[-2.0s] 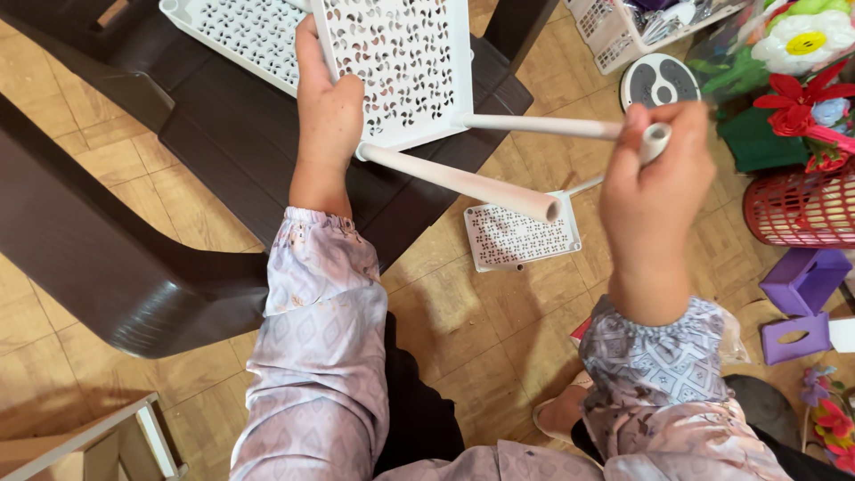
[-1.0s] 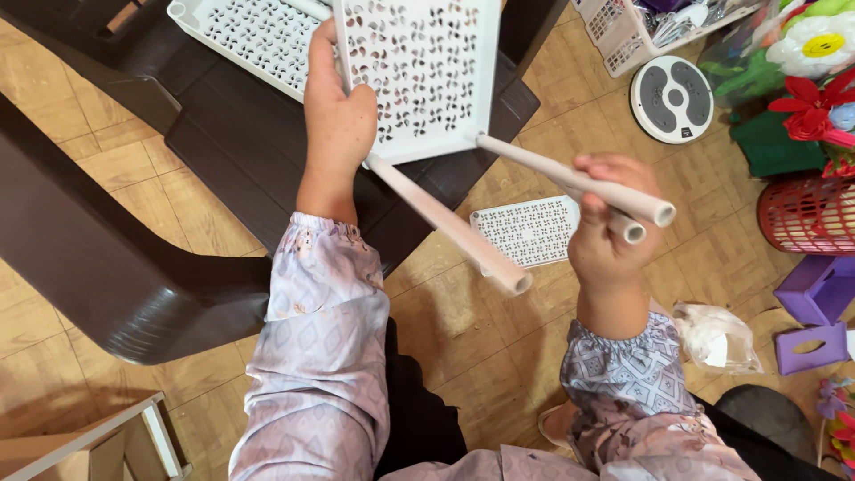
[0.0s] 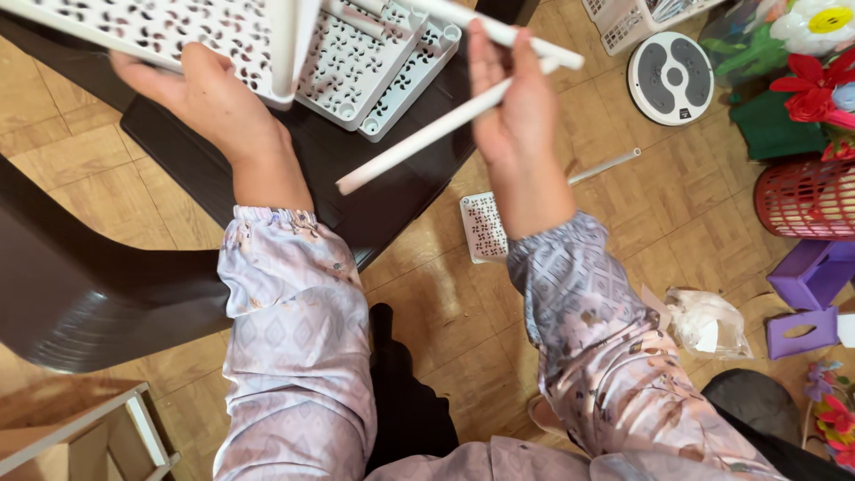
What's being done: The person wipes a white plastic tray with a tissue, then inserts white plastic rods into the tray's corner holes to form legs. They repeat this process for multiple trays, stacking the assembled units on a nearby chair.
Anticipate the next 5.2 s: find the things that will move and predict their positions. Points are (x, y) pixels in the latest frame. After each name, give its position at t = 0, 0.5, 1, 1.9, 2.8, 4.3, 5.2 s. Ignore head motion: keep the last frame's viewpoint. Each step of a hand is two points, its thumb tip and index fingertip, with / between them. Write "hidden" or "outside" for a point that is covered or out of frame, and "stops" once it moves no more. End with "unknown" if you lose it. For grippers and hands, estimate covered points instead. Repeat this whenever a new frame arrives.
white perforated plastic tray: (180, 20) (224, 32) (299, 46) (301, 46) (295, 49) (286, 46) (178, 23)
white plastic rod: (441, 128) (557, 168) (536, 192) (497, 176) (493, 177) hidden hidden
white plastic rod: (282, 40) (301, 54) (306, 63) (308, 64) (304, 67) (290, 62) (355, 40)
left hand: (209, 52)/(130, 20) (217, 53)/(135, 17) (249, 47)/outside (254, 48)/(200, 2) (242, 47)/(198, 6) (239, 50)/(191, 2) (198, 54)/(111, 20)
right hand: (524, 33)/(504, 30) (646, 139)/(602, 156) (524, 181)/(523, 193) (485, 172)/(488, 179) (496, 202)/(504, 190) (494, 194)/(494, 189) (492, 152)/(503, 156)

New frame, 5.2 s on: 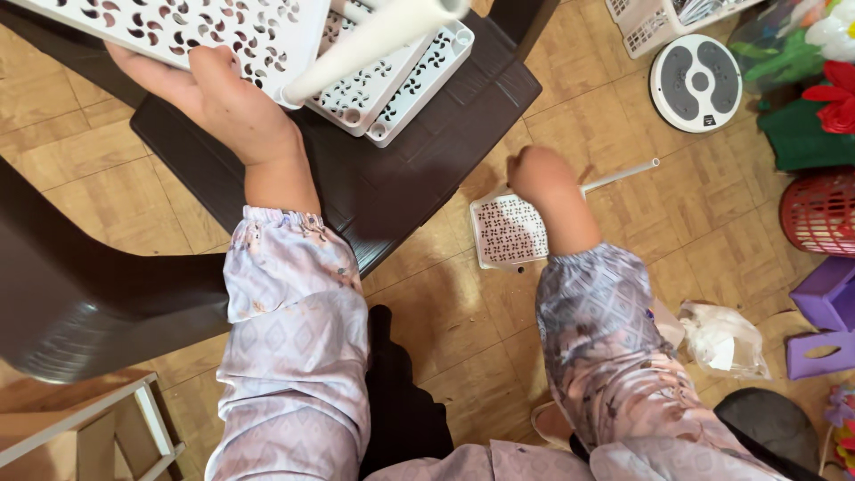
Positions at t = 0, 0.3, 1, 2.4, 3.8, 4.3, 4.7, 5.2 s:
white perforated plastic tray: (194, 27) (172, 26) (285, 18) (352, 30) stops
white perforated tray with legs: (513, 230) (513, 230) (513, 230) (513, 230) (513, 230) (513, 230) (541, 249) (497, 231)
white plastic rod: hidden hidden hidden (497, 198) (497, 198) (497, 198) (512, 191) (517, 212)
white plastic rod: (374, 43) (347, 55) (465, 127) (685, 249) (607, 248) (623, 263) (608, 295) (606, 311)
left hand: (212, 55)/(125, 18) (213, 63)/(128, 30) (277, 63)/(200, 15) unknown
right hand: (508, 158)/(518, 163) (457, 99)/(465, 94) (365, 136)/(354, 120) (665, 245)/(663, 240) (600, 249)/(601, 247) (633, 265)/(638, 260) (620, 297)/(625, 292) (618, 301)/(632, 276)

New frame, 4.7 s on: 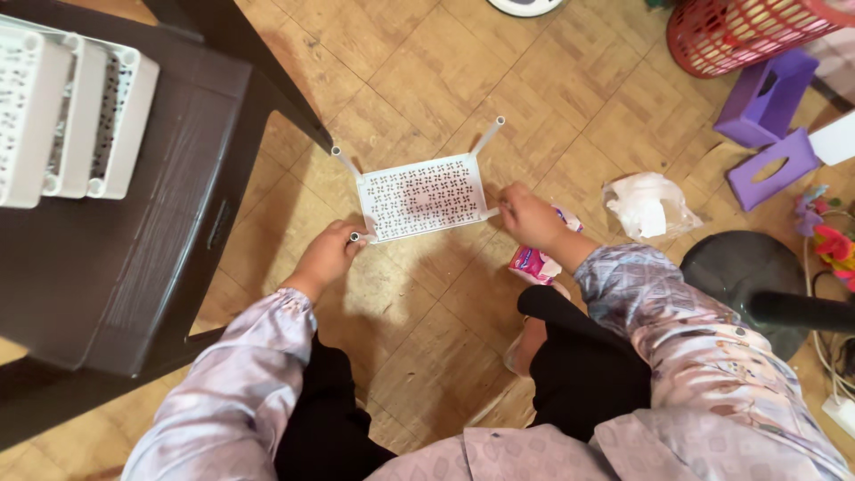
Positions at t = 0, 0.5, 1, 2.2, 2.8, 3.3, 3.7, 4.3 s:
white perforated plastic tray: (24, 114) (24, 114) outside (477, 154) (463, 165) (445, 179) (452, 180) (455, 176)
white plastic rod: (347, 163) (344, 183) stops
white plastic rod: (494, 211) (489, 229) (492, 233) (492, 233) hidden hidden hidden hidden
left hand: (364, 242)/(363, 233) (334, 222)/(327, 212) (100, 210)/(41, 179) (329, 193)/(360, 174) (380, 208)/(386, 181) (381, 230)/(388, 213) (397, 232)/(408, 220) (399, 223)/(404, 217)
right hand: (501, 209)/(504, 202) (487, 216)/(492, 187) (495, 232)/(494, 209) (572, 158)/(553, 141) (420, 249)/(396, 231) (423, 245)/(390, 234) (427, 244)/(394, 233) (427, 242)/(396, 231)

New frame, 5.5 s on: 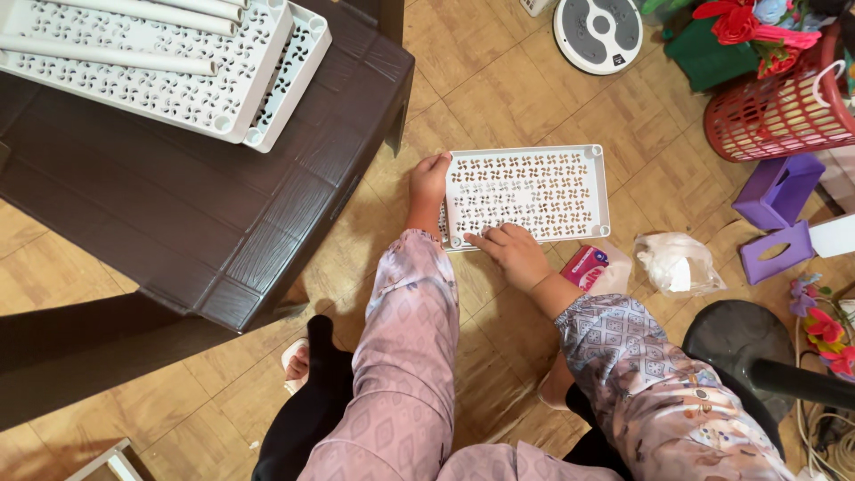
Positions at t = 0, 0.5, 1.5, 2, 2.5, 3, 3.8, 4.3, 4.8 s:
white perforated plastic tray: (526, 196) (521, 200) (530, 180) (530, 179) (520, 182) (524, 180) (537, 180) (547, 187) (547, 187)
pink tissue pack: (592, 271) (592, 271) (592, 271) (592, 271) (592, 271) (614, 278) (664, 211) stops
left hand: (447, 156)/(445, 157) (444, 160)/(433, 144) (570, 145)/(577, 143) (566, 147)/(576, 142) (556, 149)/(564, 147) (561, 146)/(568, 145) (597, 151)/(580, 146) (605, 174)/(597, 146) (606, 225)/(607, 189)
right hand: (488, 253)/(466, 235) (549, 210)/(549, 203) (569, 162)/(565, 149) (564, 166)/(560, 153) (558, 199)/(557, 189) (563, 279)/(557, 275) (559, 182)/(561, 165) (562, 188)/(557, 177) (546, 240)/(536, 230)

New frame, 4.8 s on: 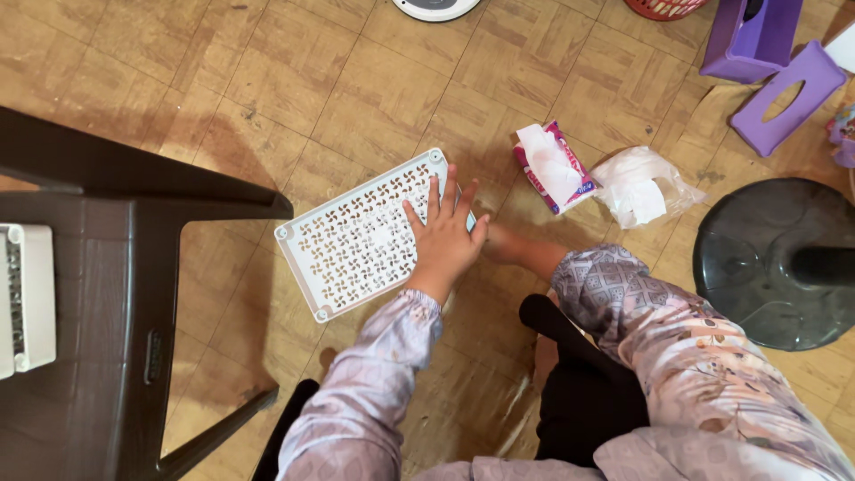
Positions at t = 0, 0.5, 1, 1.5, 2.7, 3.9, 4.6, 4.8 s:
left hand: (486, 222)/(472, 183) (336, 233)/(293, 210) (319, 240)/(274, 221) (322, 236)/(275, 220) (268, 263)/(223, 246) (289, 198)/(252, 171) (307, 322)/(302, 295) (253, 405)/(235, 367)
right hand: (468, 242)/(456, 237) (418, 162)/(424, 103) (485, 59)/(484, 105) (451, 109)/(463, 138) (432, 217)/(427, 182) unknown

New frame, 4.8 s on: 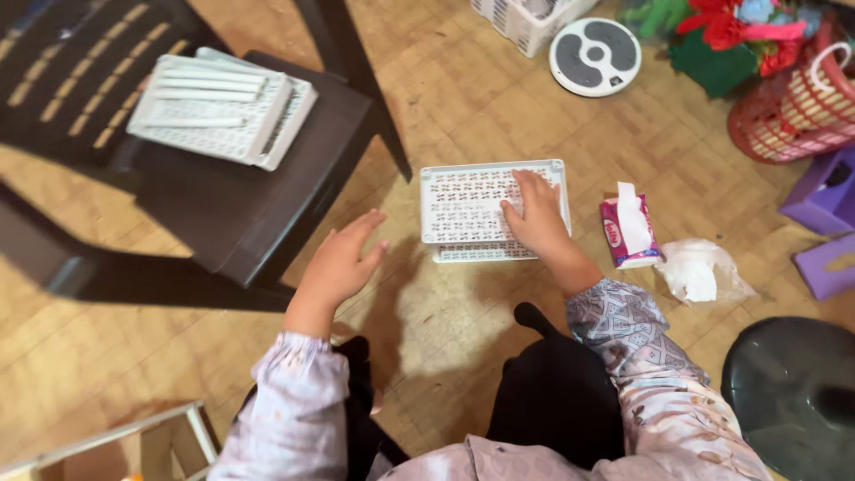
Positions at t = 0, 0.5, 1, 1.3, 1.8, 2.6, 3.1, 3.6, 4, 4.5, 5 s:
white plastic rod: (191, 123) (191, 123) (191, 123) (219, 138) (216, 128) (484, 206) (468, 220) (440, 230) (450, 230) (431, 220) hidden
left hand: (383, 244)/(379, 216) (302, 216)/(288, 197) (273, 209)/(266, 191) (271, 205)/(267, 189) (265, 206)/(248, 190) (400, 232)/(377, 212) (371, 241)/(355, 224) (370, 239)/(359, 226) (357, 231)/(346, 219) (315, 218)/(291, 200) (281, 214)/(263, 198)
right hand: (504, 204)/(515, 173) (358, 212)/(353, 189) (291, 162)/(275, 152) (267, 155)/(270, 146) (274, 145)/(278, 133) (471, 201)/(473, 201) (457, 222)/(466, 220) (436, 232)/(447, 230) (432, 266)/(449, 246) (306, 172)/(311, 164) (280, 144)/(291, 120)

